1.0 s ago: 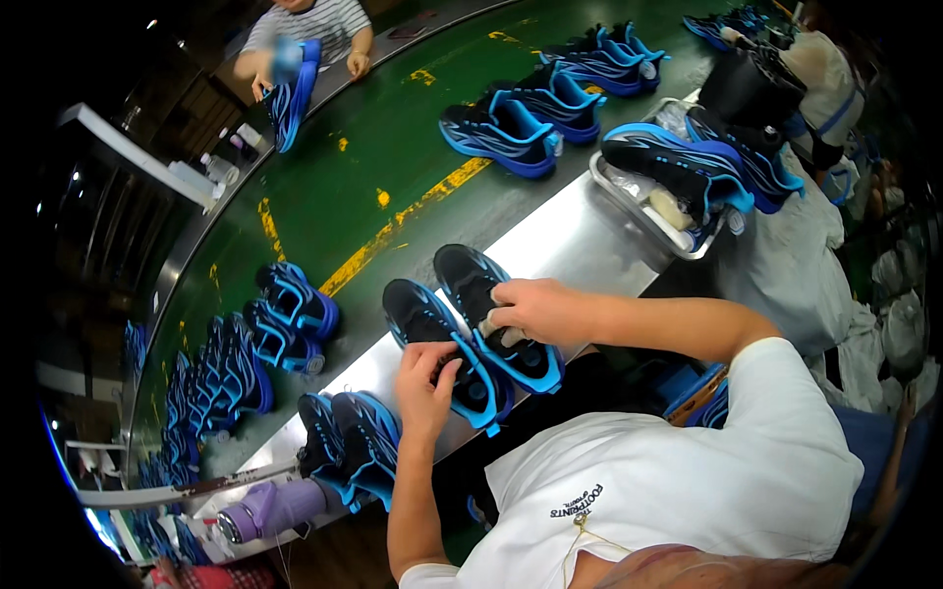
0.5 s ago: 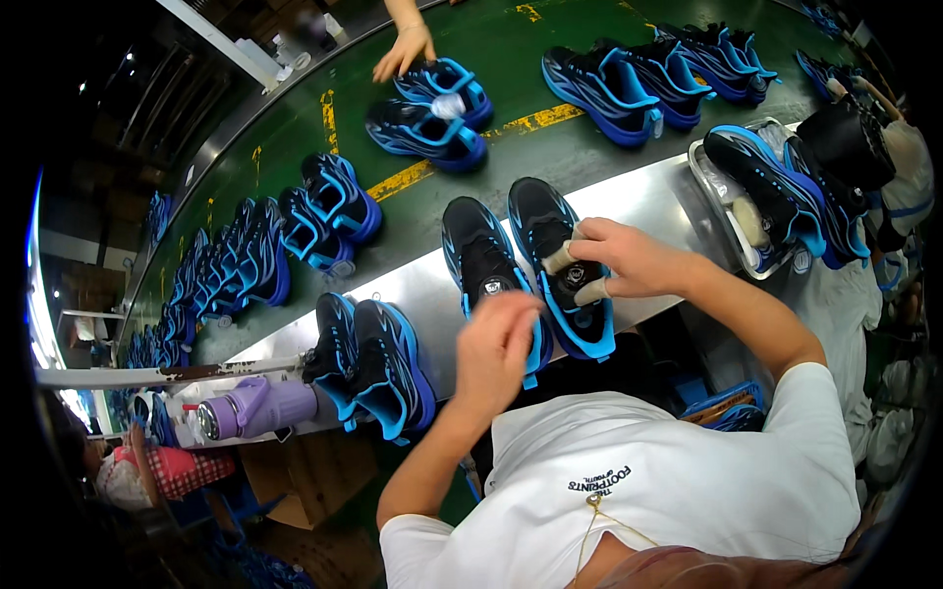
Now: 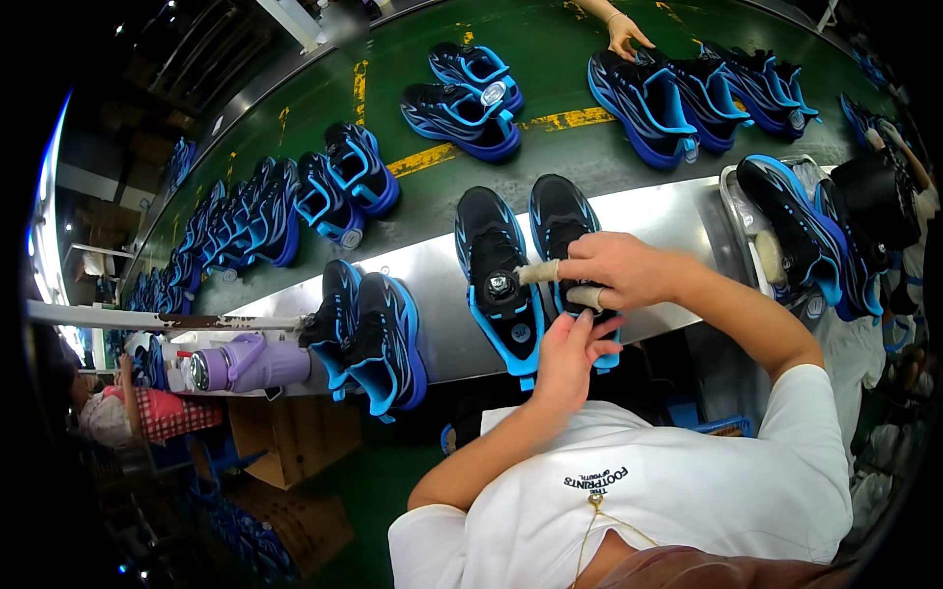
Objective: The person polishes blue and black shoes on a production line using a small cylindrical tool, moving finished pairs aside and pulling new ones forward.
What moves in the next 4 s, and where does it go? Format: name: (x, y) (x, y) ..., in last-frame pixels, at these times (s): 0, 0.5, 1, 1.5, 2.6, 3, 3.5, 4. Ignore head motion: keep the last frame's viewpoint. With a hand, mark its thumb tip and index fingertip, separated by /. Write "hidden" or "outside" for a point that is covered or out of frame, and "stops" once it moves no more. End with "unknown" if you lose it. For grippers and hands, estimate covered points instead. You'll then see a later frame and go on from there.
black and blue sneaker with lace dial: (498, 277) (498, 277) (498, 277) (498, 277) (518, 279) stops
left hand: (586, 309)/(603, 307) (590, 311)/(605, 309) (590, 312)/(606, 309) (591, 311)/(608, 315) (529, 293)/(531, 256) (527, 292)/(526, 252) (532, 302)/(531, 256) (527, 296)/(527, 269)
right hand: (585, 297)/(543, 276) (585, 298)/(549, 270) (582, 304)/(555, 281) (593, 302)/(543, 279) (486, 227)/(469, 194) stops

